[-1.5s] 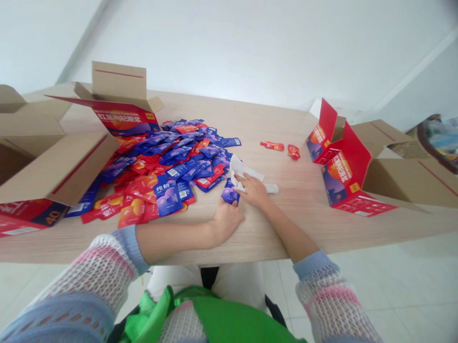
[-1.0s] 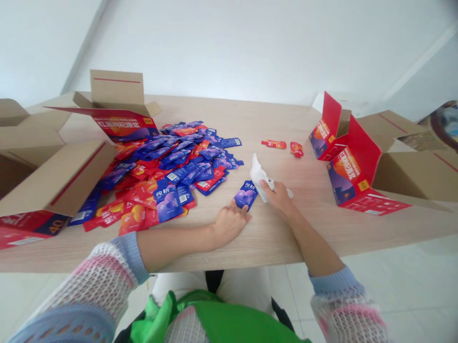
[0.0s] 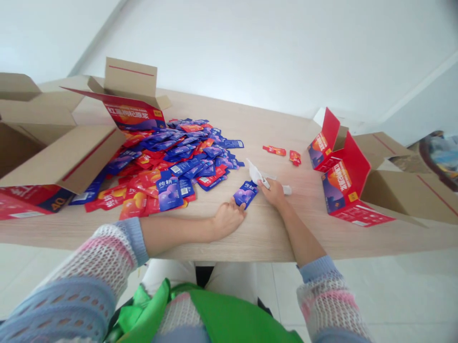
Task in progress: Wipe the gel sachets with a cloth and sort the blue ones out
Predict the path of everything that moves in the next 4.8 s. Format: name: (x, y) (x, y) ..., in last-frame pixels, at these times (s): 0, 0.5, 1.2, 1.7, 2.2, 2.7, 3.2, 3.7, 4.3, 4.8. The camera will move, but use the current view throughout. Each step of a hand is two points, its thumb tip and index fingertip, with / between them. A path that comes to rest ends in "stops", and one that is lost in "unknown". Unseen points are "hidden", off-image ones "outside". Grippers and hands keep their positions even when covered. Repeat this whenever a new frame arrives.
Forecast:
white cloth: (258, 177) (242, 186) (249, 179) (239, 186) (255, 201) (269, 179) (239, 191) (254, 182) (241, 184) (258, 175)
blue gel sachet: (246, 193) (237, 203) (244, 197) (239, 204) (247, 193) (245, 193) (243, 195) (241, 197) (239, 199) (240, 192)
left hand: (241, 214)/(241, 207) (238, 214)/(239, 211) (242, 214)/(242, 205) (250, 228)/(241, 209) (238, 223)/(240, 216) (234, 214)/(238, 203) unknown
right hand: (257, 183)/(256, 180) (245, 205)/(234, 195) (248, 188)/(244, 181) (241, 204)/(231, 197) (262, 201)/(261, 205) (269, 185)/(265, 177) (247, 209)/(236, 204) (248, 196)/(242, 186) (247, 196)/(240, 187) (254, 185)/(250, 178)

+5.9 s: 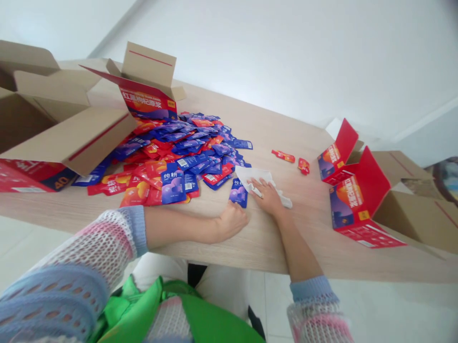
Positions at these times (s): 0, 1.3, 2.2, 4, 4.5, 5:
white cloth: (256, 180) (265, 181) (282, 184) (246, 184) (249, 201) hidden
blue gel sachet: (239, 192) (250, 195) (248, 181) hidden (244, 180) (251, 185)
left hand: (236, 215)/(236, 216) (239, 211)/(241, 207) (238, 180)/(239, 181) (238, 180)/(245, 179) (236, 180)/(241, 181) (241, 190)/(247, 183)
right hand: (251, 192)/(248, 182) (259, 191)/(256, 182) (277, 183)/(278, 177) (243, 199)/(238, 190) (259, 198)/(254, 198) unknown

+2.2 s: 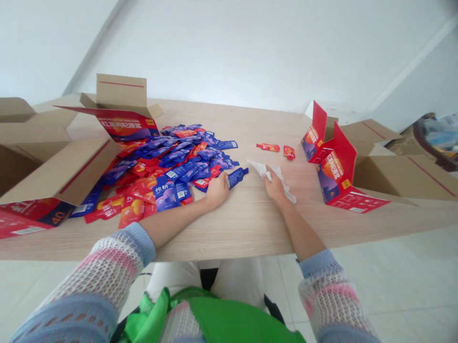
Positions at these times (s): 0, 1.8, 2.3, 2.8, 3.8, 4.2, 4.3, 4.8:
white cloth: (269, 173) (234, 181) (240, 195) hidden (246, 178) (242, 184) (239, 187) (268, 172)
blue gel sachet: (236, 177) hidden (232, 177) (240, 181) (234, 188) (245, 181) (251, 178) (244, 187)
left hand: (226, 179)/(228, 179) (226, 178)/(233, 177) (225, 179)/(230, 179) (232, 187)/(236, 180) (232, 187)/(236, 180) (232, 182)/(236, 178) (234, 183)/(239, 181) (234, 189)/(243, 186)
right hand: (264, 174)/(265, 167) (234, 195)/(228, 188) (248, 190)/(244, 192) unknown

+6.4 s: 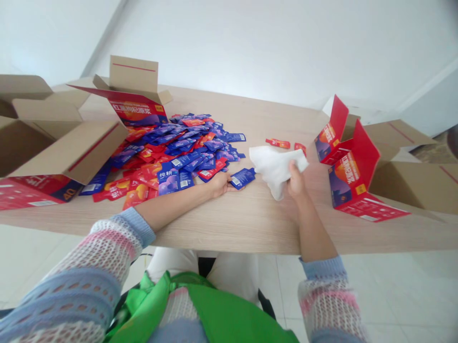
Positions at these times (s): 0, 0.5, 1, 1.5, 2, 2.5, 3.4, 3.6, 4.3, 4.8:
white cloth: (276, 166) (237, 180) (251, 177) (261, 172) (265, 174) (260, 171) (260, 170) (258, 171) (289, 171) (287, 174)
blue gel sachet: (243, 178) (249, 169) (235, 175) (239, 177) (238, 171) (179, 96) (196, 112) hidden hidden hidden
left hand: (234, 181)/(240, 175) (232, 177)/(241, 173) (233, 180)/(238, 174) (233, 177)/(235, 177) (222, 166)/(226, 168) (169, 102)/(171, 99) (192, 112)/(190, 117) (211, 118)/(210, 123) (278, 143)/(275, 135) (274, 137)/(272, 136)
right hand: (287, 160)/(277, 160) (233, 202)/(227, 193) (260, 178)/(261, 188) (265, 175)/(264, 180) (265, 176)/(264, 174) (265, 175)/(263, 171) (264, 176)/(262, 170) (263, 177)/(260, 171) (315, 163)/(304, 162) (313, 164)/(297, 164)

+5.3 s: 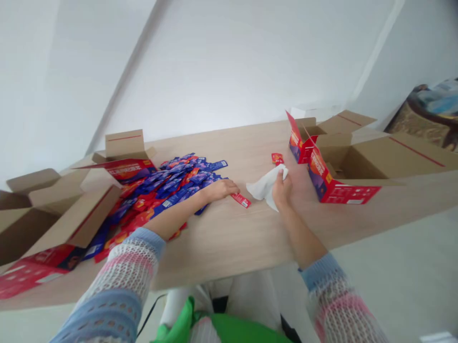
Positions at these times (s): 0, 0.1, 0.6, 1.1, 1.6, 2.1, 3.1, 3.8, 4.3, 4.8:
white cloth: (266, 186) (266, 189) (251, 192) (248, 197) (223, 202) (222, 200) (219, 193) (224, 192) (218, 196) (212, 202)
red gel sachet: (240, 199) (236, 215) (221, 216) (226, 204) (211, 217) (208, 216) (209, 215) (209, 210) (207, 214) (206, 219)
left hand: (234, 191)/(238, 195) (231, 203)/(236, 208) (219, 214)/(225, 198) (231, 215)/(224, 196) (228, 232)/(219, 221) (220, 233)/(218, 221) (220, 233)/(220, 222) (226, 226)/(221, 217) (225, 227)/(222, 223) (227, 230)/(227, 224)
right hand: (282, 171)/(275, 173) (281, 171)/(275, 176) (261, 179)/(261, 183) (255, 183)/(256, 180) (221, 215)/(214, 208) (222, 218)/(214, 211) (219, 206)/(211, 205) (217, 205)/(213, 200) (218, 208)/(211, 208) (219, 218)/(210, 216)

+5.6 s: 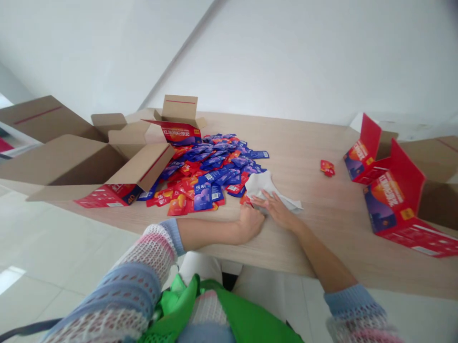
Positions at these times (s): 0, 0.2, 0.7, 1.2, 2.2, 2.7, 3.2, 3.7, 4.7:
white cloth: (263, 188) (273, 185) (291, 183) (284, 191) (285, 190) (292, 189) (300, 191) (266, 196) (280, 189)
red gel sachet: (245, 201) (253, 191) (261, 193) (263, 188) (266, 197) (267, 200) (271, 200) (269, 201) (264, 202)
left hand: (257, 219)/(256, 216) (250, 207)/(252, 204) (269, 214)/(263, 196) (256, 194)/(259, 186) (262, 198)/(270, 195) (264, 200)/(272, 197) (263, 202)/(271, 199) stops
right hand: (264, 205)/(252, 200) (275, 198)/(279, 184) (292, 191)/(303, 189) (289, 186)/(285, 191) (291, 186)/(297, 185) (275, 190)/(277, 188) (295, 187)/(299, 186) (265, 209)/(265, 206) (271, 197)/(272, 196)

